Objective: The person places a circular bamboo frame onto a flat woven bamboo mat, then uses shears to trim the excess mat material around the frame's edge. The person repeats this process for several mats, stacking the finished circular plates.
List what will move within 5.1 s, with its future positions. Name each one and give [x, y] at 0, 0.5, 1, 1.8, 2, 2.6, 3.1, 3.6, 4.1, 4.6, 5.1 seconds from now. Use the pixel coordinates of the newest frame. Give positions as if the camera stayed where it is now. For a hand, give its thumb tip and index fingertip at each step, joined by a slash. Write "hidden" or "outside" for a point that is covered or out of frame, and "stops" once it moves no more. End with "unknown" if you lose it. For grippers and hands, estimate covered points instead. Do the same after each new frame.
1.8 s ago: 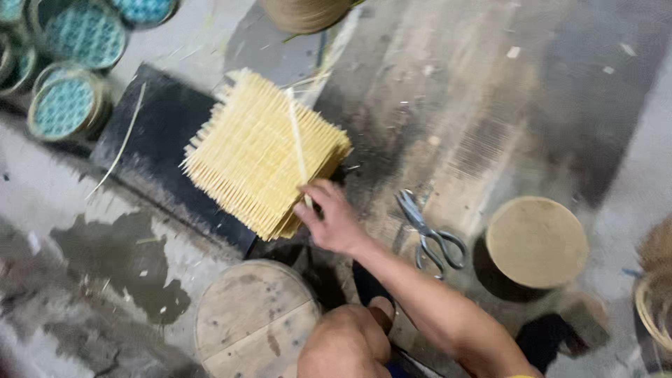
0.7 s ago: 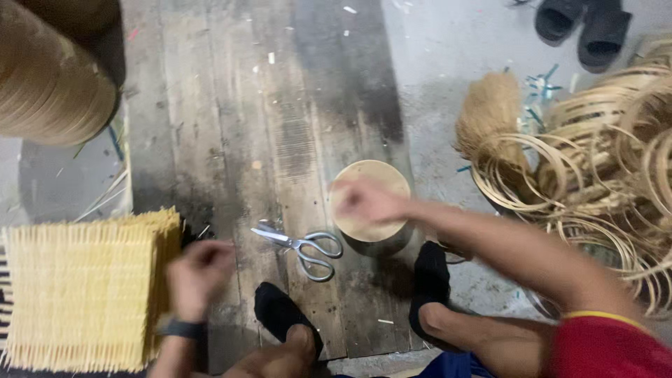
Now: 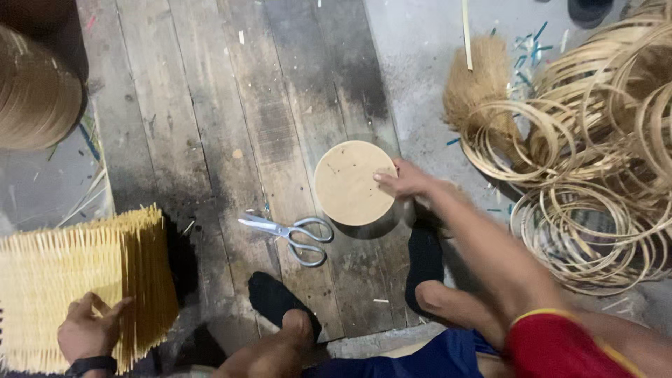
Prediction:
metal shears: [287, 233] [285, 221] [346, 196] [423, 129] stops
large round wooden mold: [356, 183] [336, 176] [336, 176] [336, 176] [336, 176] hidden hidden hidden hidden hidden hidden
small wooden disc with block handle: [449, 205] [449, 205] [449, 205] [425, 215] [427, 209] [428, 215] stops
woven bamboo mat: [61, 297] [44, 280] [74, 267] [216, 118] [329, 116] [339, 156] [333, 163] [331, 174] stops
thin bamboo ring: hidden hidden hidden hidden hidden hidden hidden hidden [461, 138] [398, 118] [358, 188]
left hand: [130, 299]/[102, 322] [110, 289]/[100, 296] [290, 279]/[284, 272] [203, 217]/[207, 196] [275, 175]/[293, 151] [296, 182]/[274, 176] [292, 182]/[286, 180] [271, 179]/[242, 177] [268, 156]/[242, 141] [335, 161]/[349, 153] [290, 149]/[287, 176]
right hand: [379, 179]/[385, 171] [312, 248]/[320, 228] [363, 224]/[351, 200] [429, 214]/[430, 208] [434, 194]/[437, 198] [370, 154]/[373, 148] [372, 166]/[376, 160] [504, 123]/[530, 103] [518, 130]/[513, 122] [467, 109]/[449, 110] [402, 137]/[418, 154]

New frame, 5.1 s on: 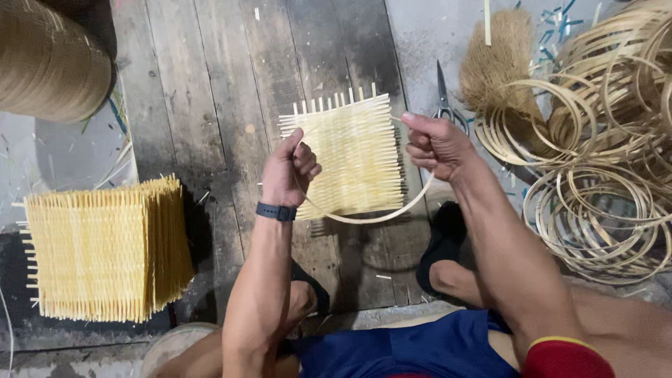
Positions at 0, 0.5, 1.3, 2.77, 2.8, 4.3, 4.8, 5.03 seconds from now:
woven bamboo mat: [343, 158] [343, 158] [340, 147] [339, 142] [337, 141] [340, 165] stops
thin bamboo ring: [362, 168] [350, 151] [341, 154] [345, 155] [344, 154] [341, 167] stops
left hand: [296, 130]/[293, 156] [276, 137]/[281, 163] [300, 162]/[293, 156] [314, 136]/[311, 124] [320, 128]/[319, 113] [325, 126]/[318, 134] [303, 150]/[298, 155] [302, 153]/[301, 161]
right hand: [409, 116]/[425, 133] [418, 106]/[426, 135] [382, 145]/[383, 137] [338, 198]/[339, 153] [328, 207]/[325, 159] [356, 120]/[359, 131] [308, 131]/[334, 127] [306, 129]/[335, 131]

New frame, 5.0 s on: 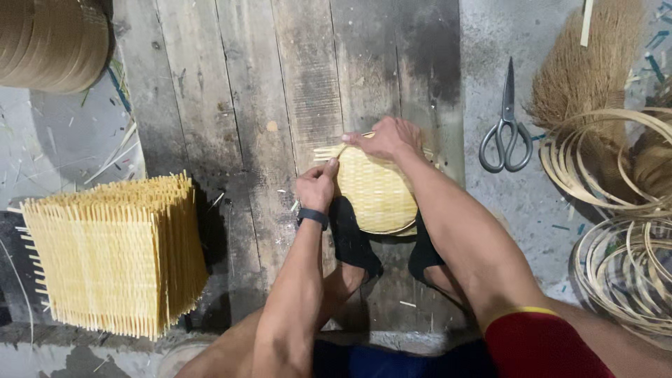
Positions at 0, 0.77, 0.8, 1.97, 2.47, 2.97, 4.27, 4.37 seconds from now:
metal shears: [507, 122] [507, 122] [507, 122] [507, 122] [507, 122] [507, 122] [470, 174] [481, 171]
large round wooden mold: hidden hidden hidden [409, 202] [419, 189] [420, 180] [424, 168] [423, 168]
woven bamboo mat: [378, 187] [378, 187] [378, 185] [401, 192] [420, 182] [419, 175] [421, 162] [420, 164]
left hand: [333, 162]/[330, 168] [332, 165]/[332, 169] [331, 164]/[333, 168] [340, 203]/[340, 197] [326, 186]/[329, 181] [352, 178]/[346, 172] [432, 195]/[413, 142] [430, 199]/[414, 143]
right hand: [342, 142]/[374, 141] [329, 152]/[345, 156] [330, 152]/[345, 156] [413, 199]/[446, 155] [396, 191]/[408, 158] [396, 182]/[398, 156] [472, 192]/[491, 184] [487, 184]/[505, 180]

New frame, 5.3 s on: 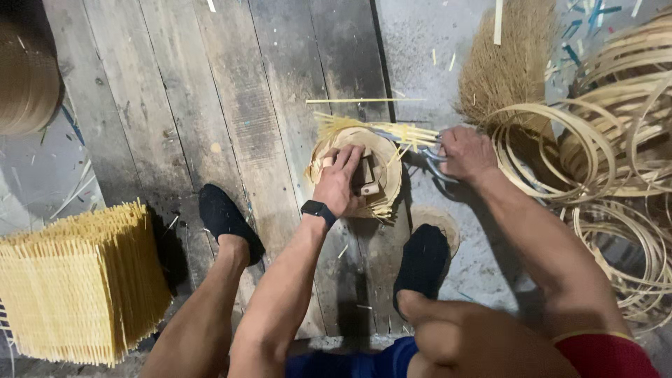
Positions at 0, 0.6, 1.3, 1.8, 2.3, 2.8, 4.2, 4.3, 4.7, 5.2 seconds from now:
metal shears: [422, 149] [413, 142] [407, 142] [412, 139] [414, 140] [406, 137] [398, 139] [398, 138] [395, 138] [444, 106]
left hand: [358, 199]/[360, 145] [367, 179]/[331, 138] [361, 193]/[343, 140] [367, 183]/[318, 152] [364, 191]/[360, 161] [355, 198]/[369, 175] [350, 208]/[355, 148] [345, 208]/[352, 150] [371, 189]/[327, 149] [366, 193]/[328, 144]
right hand: [443, 154]/[449, 140] [426, 153]/[441, 130] [425, 150]/[438, 136] [425, 152]/[435, 135] [430, 143]/[437, 132] [422, 146]/[429, 123] [413, 150]/[427, 124] [419, 153]/[425, 127] [411, 156]/[424, 126] [440, 102]/[456, 112]

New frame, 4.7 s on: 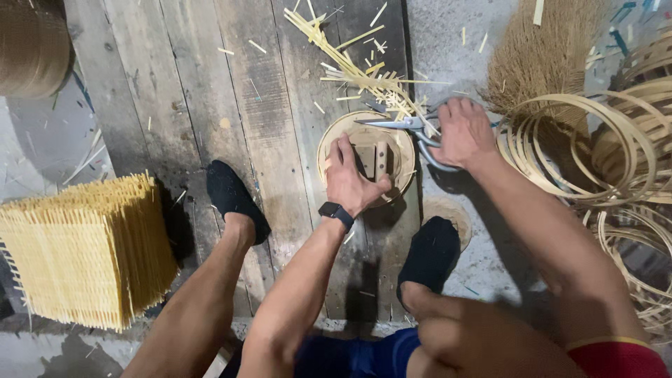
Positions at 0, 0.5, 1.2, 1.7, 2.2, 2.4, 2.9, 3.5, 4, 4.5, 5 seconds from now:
metal shears: [414, 125] [471, 92] [457, 103] stops
large round wooden mold: [366, 159] [365, 157] [377, 167] [377, 168] [376, 167] [382, 162] [376, 160] [373, 166] [374, 157] [370, 162] [419, 154]
woven bamboo mat: [366, 159] [365, 158] [376, 168] [377, 167] [376, 167] [382, 164] [376, 160] [370, 163] [365, 143] [362, 148] [333, 164]
thin bamboo ring: [366, 159] [365, 158] [376, 168] [377, 167] [376, 167] [382, 164] [376, 160] [370, 163] [365, 145] [363, 151] [333, 164]
left hand: [384, 178]/[340, 134] [380, 183]/[342, 128] [368, 125]/[364, 123] [335, 162]/[328, 165] [334, 165]/[329, 166] [348, 190]/[357, 189] [353, 203]/[362, 202] [336, 190]/[338, 196] [330, 164]/[336, 151] [330, 153]/[332, 143] [286, 146]/[296, 151]
right hand: [430, 144]/[447, 112] [467, 86]/[484, 98] [412, 148]/[415, 144] [422, 169]/[422, 164] [421, 165]/[420, 163] [416, 179]/[412, 181] [412, 187]/[407, 188] [391, 214]/[418, 137] [365, 191]/[400, 135] [361, 195]/[389, 142] [446, 180]/[449, 125]

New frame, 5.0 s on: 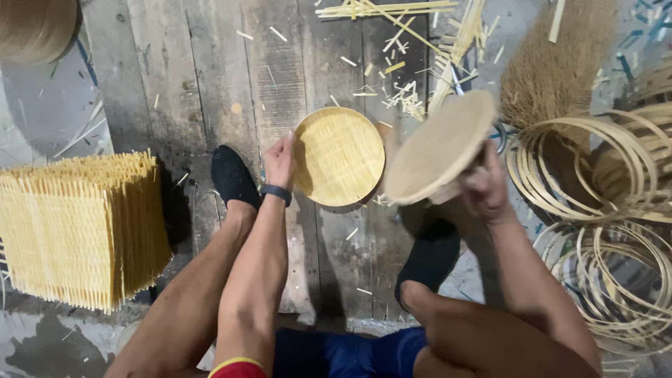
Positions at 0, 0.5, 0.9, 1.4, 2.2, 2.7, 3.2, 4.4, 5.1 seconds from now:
large round wooden mold: [441, 149] [427, 155] [397, 165] [400, 163] [360, 153] [360, 153] hidden hidden hidden
woven bamboo mat: [337, 156] [329, 151] [260, 78] [227, 22] [221, 21] stops
thin bamboo ring: [337, 156] [329, 151] [260, 78] [227, 22] [221, 21] stops
woven bamboo mat: [55, 244] [55, 244] [55, 244] [55, 244] [40, 235] [27, 229] [328, 141] [371, 140] [371, 140]
thin bamboo ring: hidden hidden hidden hidden hidden hidden hidden [604, 158] [607, 134]
left hand: [291, 133]/[299, 140] [381, 150]/[366, 134] [280, 143]/[276, 118] [228, 88]/[223, 67] [107, 238]/[104, 244] [48, 256]/[51, 246] [298, 197]/[312, 182] [292, 142]/[269, 135] [369, 168]/[361, 155]
right hand: [460, 177]/[463, 126] [460, 177]/[449, 141] [442, 173]/[427, 163] [444, 172]/[442, 174] [422, 198]/[409, 205] [427, 201]/[413, 209] [451, 153]/[420, 152] [569, 190]/[573, 184] [575, 210]/[577, 210]

